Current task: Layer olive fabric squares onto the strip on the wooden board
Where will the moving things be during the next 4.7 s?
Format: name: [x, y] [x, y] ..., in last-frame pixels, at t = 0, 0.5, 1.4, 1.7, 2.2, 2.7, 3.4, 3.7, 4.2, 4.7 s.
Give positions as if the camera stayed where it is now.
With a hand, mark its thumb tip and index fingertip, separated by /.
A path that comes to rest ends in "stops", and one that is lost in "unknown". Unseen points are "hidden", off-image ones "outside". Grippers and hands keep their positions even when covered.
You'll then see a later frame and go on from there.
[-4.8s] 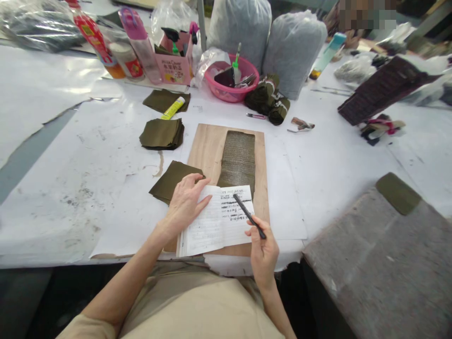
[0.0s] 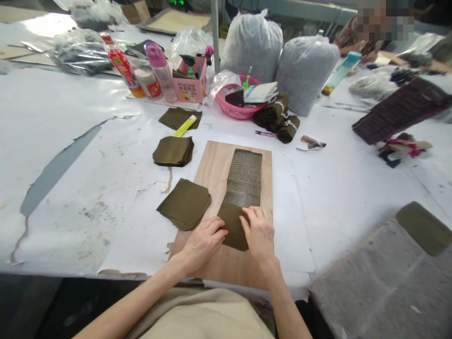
olive fabric square: [234, 226] [236, 223] [236, 224] [236, 224] [234, 221] [233, 217] [237, 226] [306, 229] [233, 249] [223, 262]
left hand: [223, 234]/[228, 233] [211, 238]/[218, 236] [181, 223]/[166, 196] [180, 219]/[168, 196] [183, 218]/[166, 194] [209, 241]/[211, 230] [226, 232]/[230, 219] [230, 228]/[233, 213] [221, 234]/[221, 236] [218, 246]/[218, 244]
right hand: [244, 217]/[242, 211] [229, 242]/[225, 237] [196, 197]/[198, 184] [196, 200]/[198, 188] unknown

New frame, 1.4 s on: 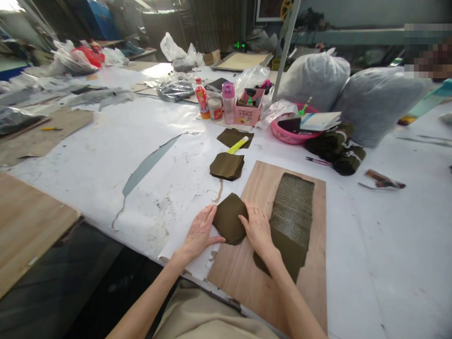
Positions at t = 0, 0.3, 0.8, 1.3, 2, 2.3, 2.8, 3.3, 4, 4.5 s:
olive fabric square: [284, 256] [284, 256] [282, 252] [281, 248] [285, 259] [384, 297] [279, 285] [267, 296] stops
left hand: [224, 236]/[218, 207] [224, 232]/[219, 207] [228, 232]/[218, 205] [253, 265]/[256, 254] [268, 261]/[274, 247] [272, 258]/[278, 242] [266, 262]/[265, 264] [261, 274]/[260, 272] [265, 267]/[274, 261] [266, 265]/[275, 259]

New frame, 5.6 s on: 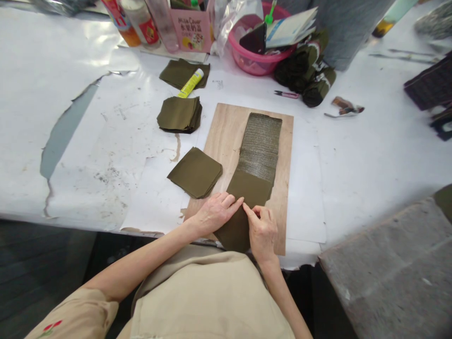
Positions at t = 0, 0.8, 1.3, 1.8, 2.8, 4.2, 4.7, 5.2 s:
olive fabric square: [234, 229] [235, 231] [238, 231] [239, 231] stops
left hand: [232, 207]/[241, 199] [233, 211]/[243, 203] [234, 212]/[245, 206] [237, 214]/[248, 209] [244, 219]/[253, 216] [244, 222]/[259, 223] [244, 223]/[260, 223] [242, 222]/[254, 220]
right hand: [252, 214]/[244, 204] [250, 215]/[243, 205] [255, 220]/[250, 211] [258, 223]/[253, 215] [264, 229]/[258, 220] [268, 236]/[262, 226] [274, 240]/[266, 228] [265, 235]/[259, 222]

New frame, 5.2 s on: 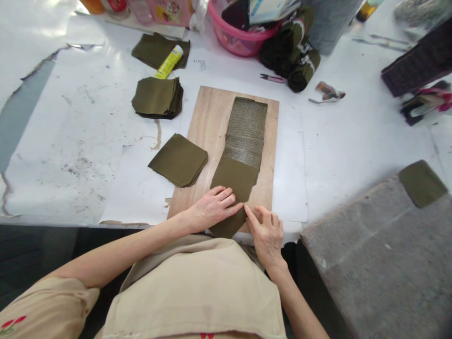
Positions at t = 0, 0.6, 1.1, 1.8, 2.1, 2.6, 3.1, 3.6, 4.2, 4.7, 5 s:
olive fabric square: [228, 219] [229, 219] [228, 221] [227, 221] [227, 221] [227, 226] stops
left hand: [229, 208]/[241, 205] [229, 207]/[239, 204] [232, 207]/[240, 204] [232, 208]/[238, 204] [232, 207]/[239, 204] [244, 212]/[246, 211] [246, 213]/[243, 213] [243, 212]/[244, 211] stops
right hand: [252, 218]/[246, 207] [249, 215]/[250, 211] [247, 211]/[249, 214] [243, 209]/[246, 211] [246, 212]/[246, 215] [245, 217]/[245, 217] [247, 217]/[246, 223] [250, 217]/[250, 221] [255, 216]/[251, 211] [256, 218]/[250, 210] [258, 221]/[250, 211]

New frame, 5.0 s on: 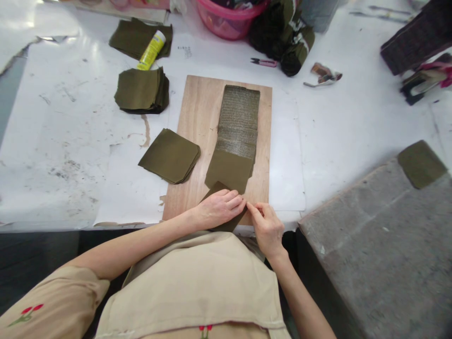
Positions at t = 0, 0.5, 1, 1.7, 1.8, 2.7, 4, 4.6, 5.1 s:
olive fabric square: [227, 221] [232, 215] [224, 211] [221, 212] [217, 209] [174, 155] [167, 156] stops
olive fabric square: [229, 169] [229, 169] [229, 169] [229, 169] [229, 169] [229, 169] [230, 169] [231, 167] [319, 176]
left hand: [237, 207]/[244, 203] [234, 206]/[241, 202] [221, 201]/[224, 198] [223, 191]/[222, 192] [216, 189]/[215, 190] [147, 152]/[154, 145] [215, 184]/[217, 183] [215, 184]/[223, 181] [221, 183]/[223, 174]
right hand: [255, 212]/[247, 203] [259, 215]/[252, 208] [238, 198]/[239, 193] [236, 197]/[233, 198] [237, 195]/[235, 196] [233, 191]/[234, 192] [224, 187]/[225, 185] [233, 181]/[230, 183] [328, 191]/[321, 194]

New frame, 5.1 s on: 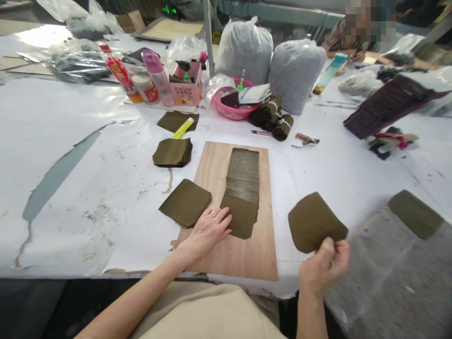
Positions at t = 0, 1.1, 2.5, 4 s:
olive fabric square: [316, 223] [226, 249] [228, 252] [227, 253]
left hand: [228, 228]/[230, 219] [222, 229]/[223, 229] [225, 230]/[232, 220] [222, 229]/[230, 220]
right hand: [326, 238]/[321, 241] [240, 231]/[241, 230] [242, 235]/[235, 225] [243, 234]/[235, 226]

